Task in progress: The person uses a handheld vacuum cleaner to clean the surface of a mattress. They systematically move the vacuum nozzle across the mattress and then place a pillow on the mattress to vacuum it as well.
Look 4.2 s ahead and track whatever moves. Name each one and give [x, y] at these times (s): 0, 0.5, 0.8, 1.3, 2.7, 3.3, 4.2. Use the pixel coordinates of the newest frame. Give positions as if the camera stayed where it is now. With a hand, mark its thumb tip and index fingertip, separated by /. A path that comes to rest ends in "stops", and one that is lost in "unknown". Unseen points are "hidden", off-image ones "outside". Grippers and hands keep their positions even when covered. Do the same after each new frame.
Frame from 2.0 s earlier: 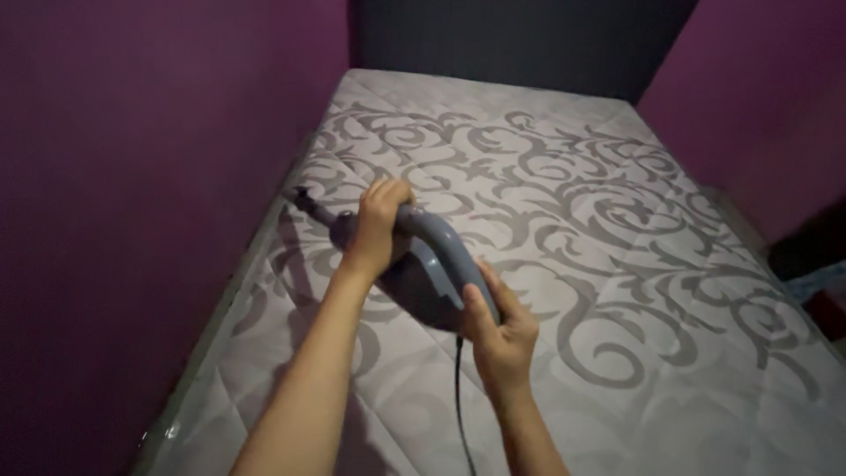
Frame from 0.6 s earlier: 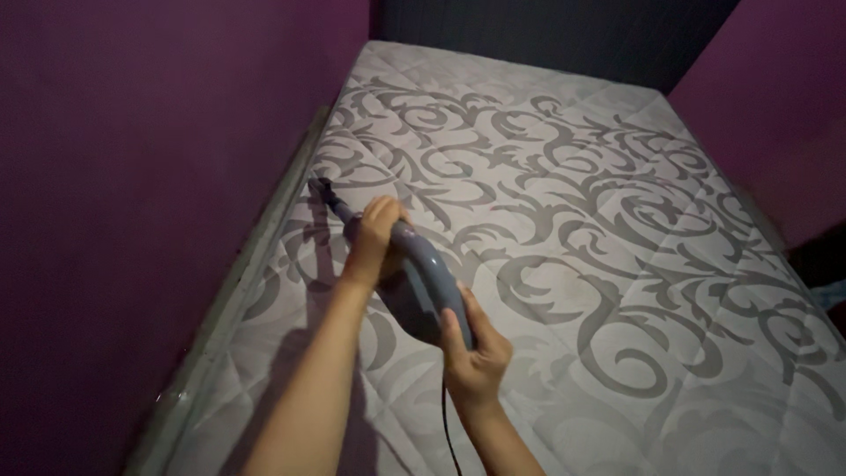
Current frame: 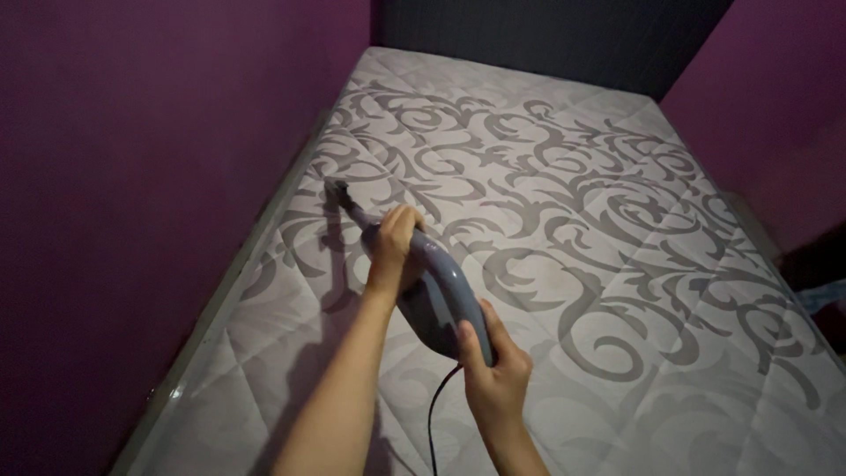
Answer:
grey handheld vacuum cleaner: [420, 284] [442, 295] [456, 294] [479, 312] [575, 399] [597, 450] outside
left hand: [423, 240]/[418, 231] [450, 249]/[453, 238] [465, 256]/[462, 244] [485, 255]/[481, 242] [561, 318]/[559, 309] [589, 355]/[586, 350] outside
right hand: [465, 329]/[481, 304] [491, 329]/[501, 309] [509, 330]/[516, 309] [554, 342]/[551, 313] [688, 446]/[659, 400] outside/[700, 464] outside

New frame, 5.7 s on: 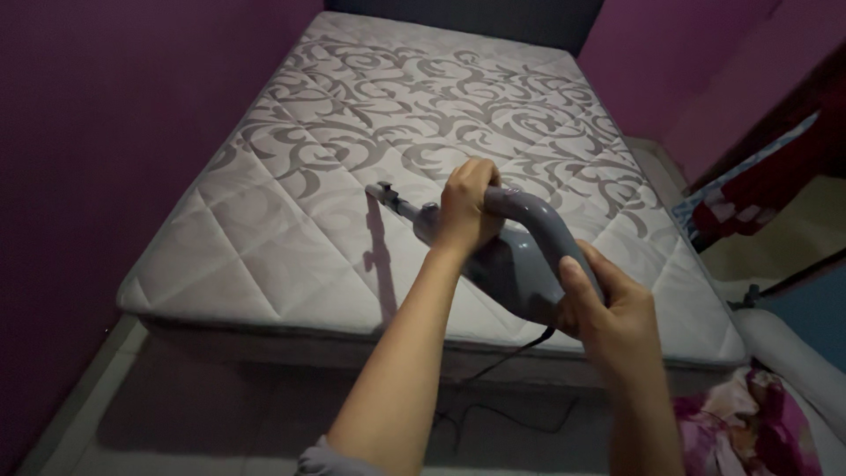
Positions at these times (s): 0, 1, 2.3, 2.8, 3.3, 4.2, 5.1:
grey handheld vacuum cleaner: [496, 251] [551, 317] [448, 214] [451, 220] [453, 222] [432, 234] [381, 212]
left hand: [497, 198]/[492, 185] [551, 239]/[540, 233] [449, 167]/[436, 149] [451, 189]/[442, 166] [459, 185]/[444, 168] [448, 198]/[442, 180] [384, 180]/[375, 163]
right hand: [567, 261]/[558, 240] [646, 342]/[624, 312] [518, 208]/[510, 201] [514, 241]/[521, 227] [524, 236]/[520, 224] [495, 251]/[493, 244] [445, 227]/[449, 216]

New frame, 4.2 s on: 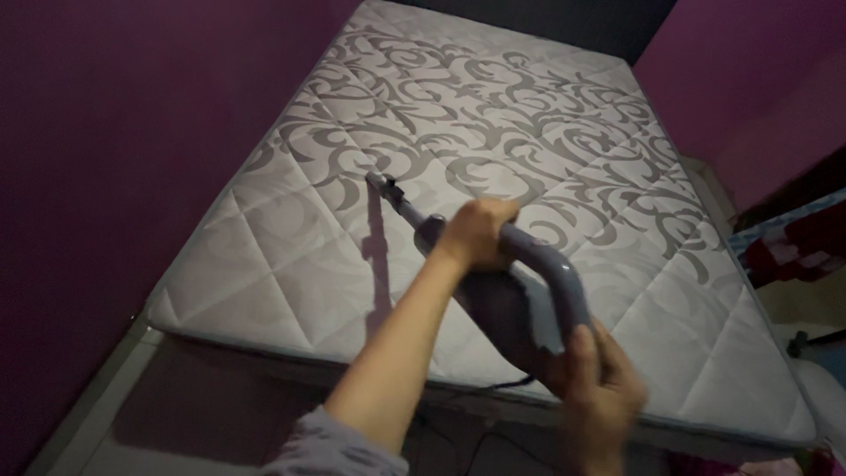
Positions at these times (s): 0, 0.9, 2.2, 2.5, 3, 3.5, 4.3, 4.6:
grey handheld vacuum cleaner: [497, 291] [435, 254] [397, 208] [402, 217] [426, 242] [442, 263] [470, 314] [479, 329]
left hand: [513, 246]/[510, 225] [439, 215]/[431, 195] [393, 170]/[384, 159] [398, 181]/[388, 168] [422, 206]/[413, 187] [436, 215]/[426, 204] [461, 254]/[449, 242] [471, 267]/[459, 254]
right hand: [583, 333]/[575, 317] [512, 283]/[515, 269] [444, 225]/[438, 215] [449, 234]/[443, 224] [484, 263]/[473, 250] [510, 285]/[495, 271] [553, 346]/[530, 331] [566, 367]/[546, 346]

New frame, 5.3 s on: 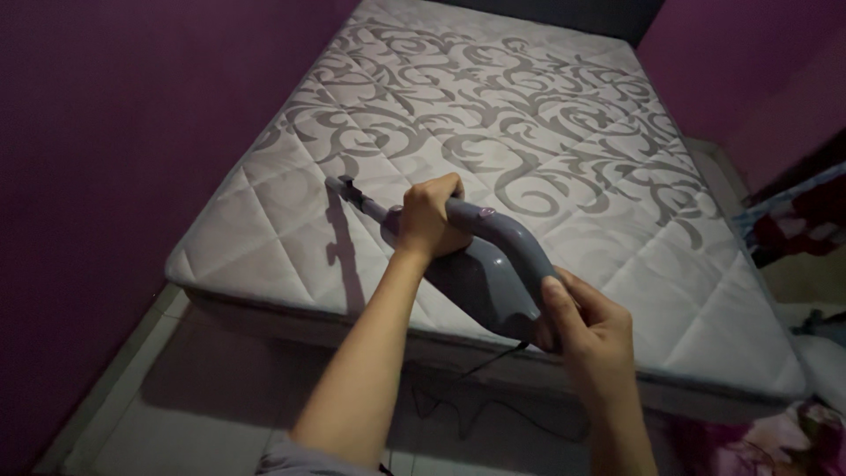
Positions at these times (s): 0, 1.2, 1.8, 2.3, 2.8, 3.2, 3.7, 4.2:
grey handheld vacuum cleaner: [471, 264] [508, 292] [548, 331] [579, 331] [637, 334] [669, 341] [503, 244] [375, 202]
left hand: [470, 212]/[454, 202] [500, 234]/[483, 222] [543, 263]/[522, 249] [577, 251]/[544, 248] [634, 257]/[587, 252] [660, 256]/[617, 252] [491, 174]/[467, 168] [366, 142]/[349, 144]
right hand: [549, 283]/[534, 264] [609, 320]/[588, 297] [686, 370]/[653, 339] [738, 369]/[691, 339] [839, 373]/[777, 347] outside [643, 259]/[613, 283] [435, 196]/[427, 194]

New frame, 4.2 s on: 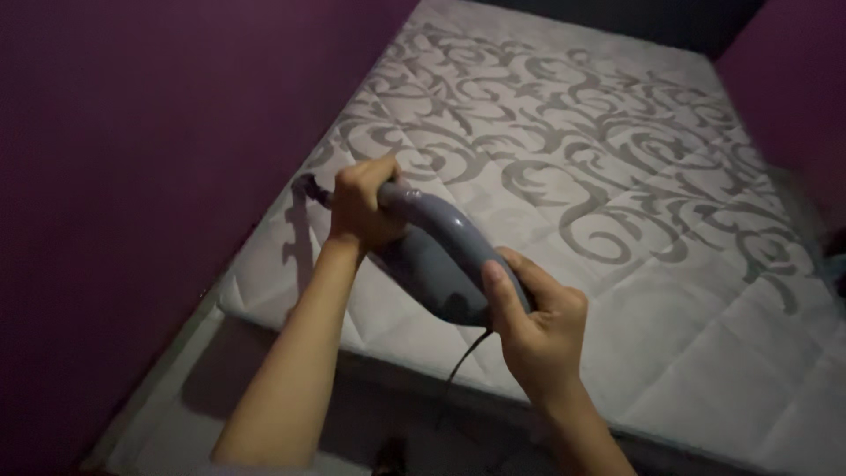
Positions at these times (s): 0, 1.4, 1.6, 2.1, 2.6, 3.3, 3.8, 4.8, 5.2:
grey handheld vacuum cleaner: [418, 254] [408, 283] [409, 291] [416, 324] [434, 359] [446, 395] [477, 418] [583, 440] [638, 447]
left hand: [412, 182]/[393, 183] [403, 209]/[380, 211] [399, 208]/[386, 211] [412, 239]/[393, 231] [420, 264]/[404, 258] [434, 302]/[416, 290] [450, 312]/[430, 304] [557, 333]/[528, 329] [585, 342]/[558, 336]
right hand: [491, 262]/[480, 254] [480, 292]/[463, 274] [483, 301]/[468, 284] [497, 348]/[474, 333] [522, 394]/[495, 373] [555, 453]/[525, 417] outside/[566, 438] outside/[765, 465] outside/[831, 456]

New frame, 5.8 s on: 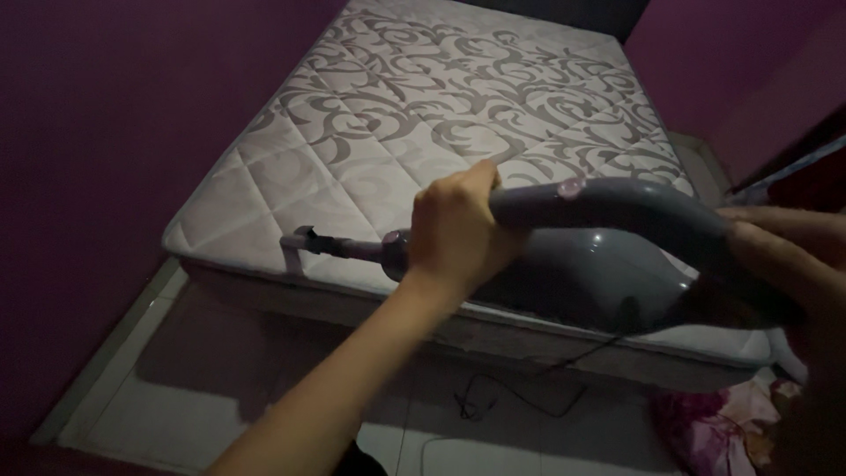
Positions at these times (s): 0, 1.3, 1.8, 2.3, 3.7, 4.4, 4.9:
grey handheld vacuum cleaner: [555, 264] [358, 275] [359, 291] [380, 286] [490, 304] [513, 265] [563, 236]
left hand: [523, 207]/[494, 199] [350, 218]/[325, 217] [352, 232]/[320, 233] [359, 228]/[338, 219] [481, 236]/[443, 243] [504, 201]/[465, 217] [544, 175]/[508, 191]
right hand: [733, 224]/[696, 233] [463, 269]/[446, 258] [454, 294]/[438, 281] [492, 277]/[470, 276] [642, 296]/[610, 291] [642, 248]/[604, 246] [680, 197]/[646, 212]

